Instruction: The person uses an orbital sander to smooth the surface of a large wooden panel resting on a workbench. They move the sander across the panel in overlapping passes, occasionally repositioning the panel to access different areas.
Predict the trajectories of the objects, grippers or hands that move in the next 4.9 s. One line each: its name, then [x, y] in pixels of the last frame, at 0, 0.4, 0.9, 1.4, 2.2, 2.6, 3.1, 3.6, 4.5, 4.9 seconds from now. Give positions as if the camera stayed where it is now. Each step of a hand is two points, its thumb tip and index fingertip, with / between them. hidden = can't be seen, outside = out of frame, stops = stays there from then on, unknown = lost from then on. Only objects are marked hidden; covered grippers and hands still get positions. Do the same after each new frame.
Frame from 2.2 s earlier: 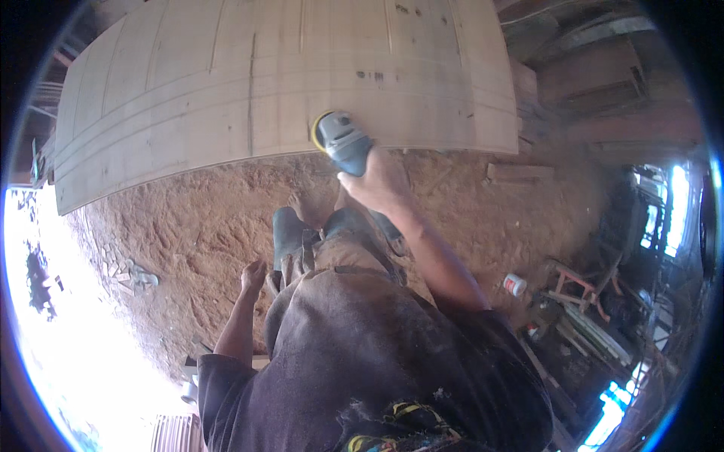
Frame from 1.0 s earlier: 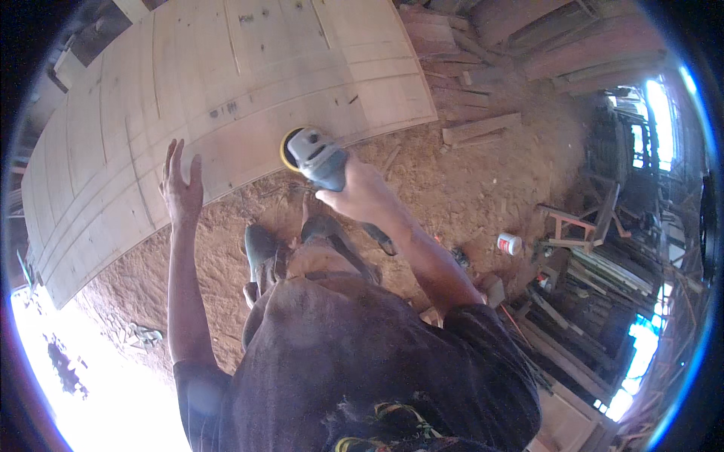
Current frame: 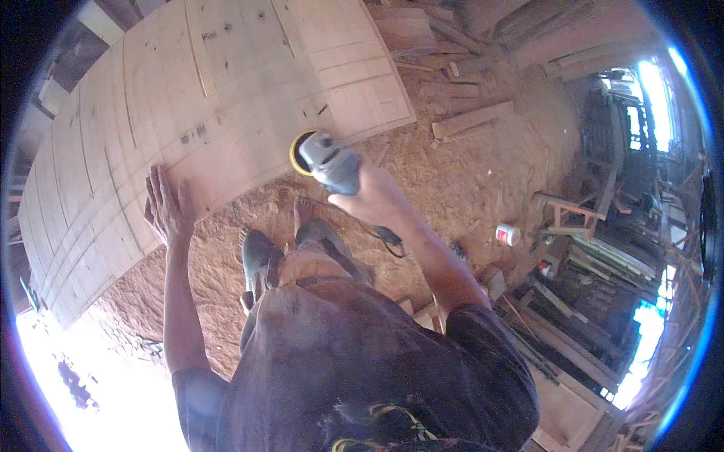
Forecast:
blue and silver disc sander with yellow pad: [336, 169] [420, 147] [391, 151] [371, 138] [341, 119] [437, 111] [230, 135] [369, 99] [334, 70] [380, 68]
left hand: [182, 182]/[157, 167] [180, 185]/[156, 169] [183, 183]/[158, 168] [186, 183]/[163, 167] [184, 184]/[162, 169] [176, 186]/[153, 174] [160, 190]/[135, 188] [159, 195]/[132, 192] stops
right hand: [343, 193]/[355, 168] [411, 165]/[424, 141] [376, 178]/[389, 157] [361, 162]/[378, 138] [332, 146]/[341, 127] [413, 119]/[420, 114] [244, 157]/[255, 130] [362, 119]/[375, 101] [327, 93]/[335, 80] [367, 88]/[378, 81]

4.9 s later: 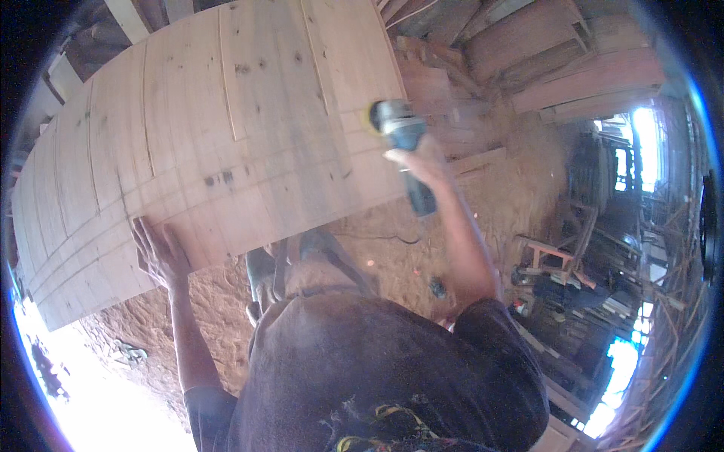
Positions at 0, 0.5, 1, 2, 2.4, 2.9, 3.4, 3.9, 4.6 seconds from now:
blue and silver disc sander with yellow pad: [406, 136] [371, 121] [410, 136] [443, 188] [441, 190] [284, 244] [211, 266] [349, 233] [178, 280]
left hand: [167, 227]/[140, 218] [166, 228]/[140, 220] [166, 225]/[140, 217] [221, 211]/[197, 201] [338, 266]/[335, 254] [245, 329]/[248, 326] [209, 336]/[213, 331] [205, 315]/[210, 309] [208, 333]/[212, 327]
right hand: [391, 155]/[400, 147] [362, 144]/[371, 129] [391, 152]/[399, 144] [435, 183]/[434, 186] [433, 192]/[431, 191] [276, 272]/[286, 255] [218, 292]/[231, 259] [335, 255]/[354, 237] [187, 303]/[194, 272]

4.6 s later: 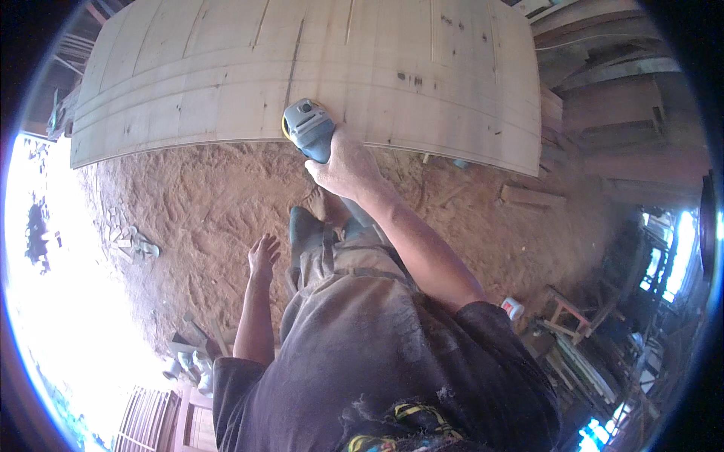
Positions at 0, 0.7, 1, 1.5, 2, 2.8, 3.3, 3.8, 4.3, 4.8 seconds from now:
blue and silver disc sander with yellow pad: [316, 138] [429, 155] [457, 165] [518, 185] [513, 175] [472, 145] [540, 170] [390, 87] [510, 131] [506, 125]
left hand: [265, 235]/[269, 234] [278, 214]/[281, 213] [283, 219]/[284, 220] [300, 203]/[303, 204] [286, 225]/[287, 225] [251, 202]/[250, 196] [304, 102]/[286, 85] [321, 105]/[293, 87] stops
right hand: [313, 162]/[336, 140] [417, 172]/[436, 159] [447, 181]/[466, 167] [506, 194]/[518, 185] [499, 179]/[503, 175] [463, 162]/[473, 144] [526, 172]/[531, 169] [395, 111]/[404, 96] [501, 147]/[507, 140] [493, 133]/[497, 131]

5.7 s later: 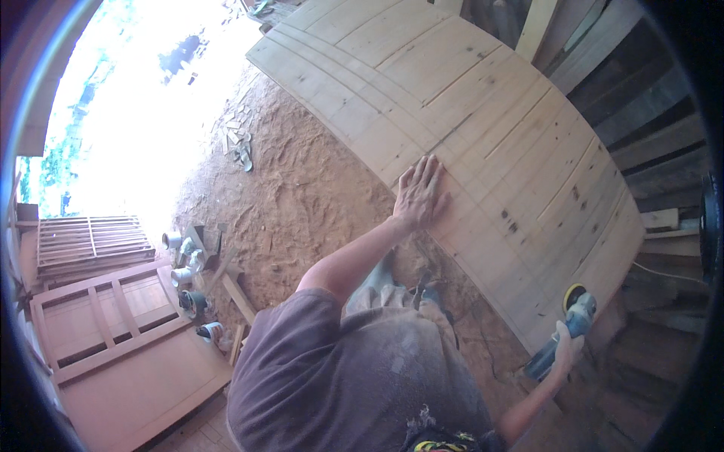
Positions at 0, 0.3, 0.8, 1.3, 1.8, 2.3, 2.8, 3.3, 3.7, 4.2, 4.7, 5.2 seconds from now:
blue and silver disc sander with yellow pad: [572, 323] [564, 364] [537, 412] [491, 441] [504, 437] outside [575, 440] [651, 356] [680, 279] [691, 215] [674, 153] [651, 105]
black power cord: [486, 345] [486, 345] [486, 345] [402, 323] [411, 273] [505, 318] [506, 344] [523, 328] [564, 306] [557, 292] [568, 306] [603, 299]
left hand: [446, 195]/[437, 164] [442, 188]/[434, 158] [482, 365]/[511, 350] [350, 270]/[349, 263] [400, 106]/[400, 97] [553, 277]/[548, 252] [546, 290]/[545, 270] [538, 289]/[533, 269] [569, 268]/[548, 270] [557, 271]/[536, 278] [559, 288]/[545, 292] [583, 312]/[568, 322]
right hand: [560, 324]/[573, 321] [566, 354]/[564, 354] [552, 413]/[547, 402] [506, 443]/[504, 435] [516, 440]/[514, 434] outside [585, 440]/[582, 435] [658, 350]/[655, 348] [686, 269]/[681, 269] [693, 206]/[689, 204] [673, 148]/[669, 148] [650, 104]/[644, 105]

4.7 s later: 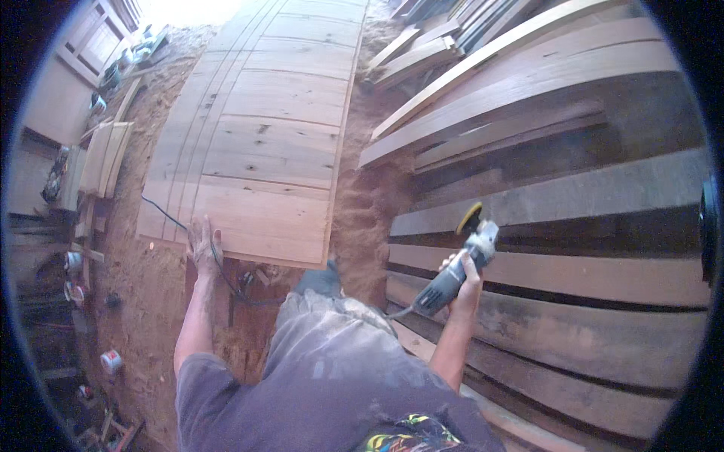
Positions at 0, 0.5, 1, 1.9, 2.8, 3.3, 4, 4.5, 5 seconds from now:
blue and silver disc sander with yellow pad: [464, 263] [451, 166] [375, 135] [369, 152] [367, 167] [345, 247] [351, 234] [373, 165] [330, 234]
black power cord: [224, 277] [241, 294] [308, 305] [309, 317] [314, 311] [312, 322] stops
left hand: [217, 233]/[204, 217] [193, 243]/[181, 237] [249, 294]/[252, 271] [292, 315]/[294, 295] [295, 309]/[299, 289] [291, 318]/[294, 298] stops
right hand: [465, 254]/[461, 253] [446, 158]/[443, 162] [378, 152]/[373, 141] [366, 170]/[362, 151] [369, 184]/[367, 164] [366, 254]/[357, 232] [371, 246]/[362, 225] [373, 184]/[370, 166] [349, 243]/[339, 219]

